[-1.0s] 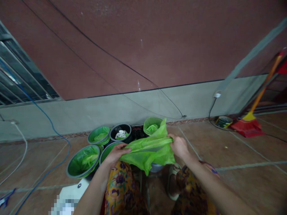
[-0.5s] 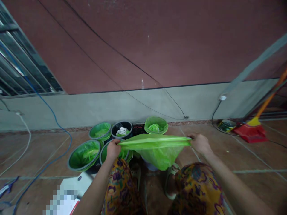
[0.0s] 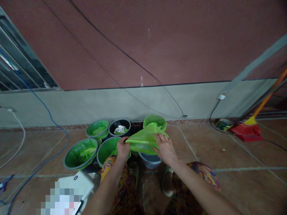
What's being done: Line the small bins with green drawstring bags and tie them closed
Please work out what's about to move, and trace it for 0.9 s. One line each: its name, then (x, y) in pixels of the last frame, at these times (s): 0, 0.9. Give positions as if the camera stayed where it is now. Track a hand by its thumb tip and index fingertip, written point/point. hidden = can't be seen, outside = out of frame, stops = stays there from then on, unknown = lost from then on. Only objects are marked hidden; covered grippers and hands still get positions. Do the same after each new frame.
green drawstring bag: (146, 140) (152, 152)
right hand: (157, 147)/(155, 137) (176, 126)/(173, 127)

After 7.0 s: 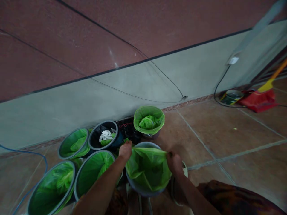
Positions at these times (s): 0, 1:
left hand: (127, 149)/(131, 146) (141, 146)/(143, 146)

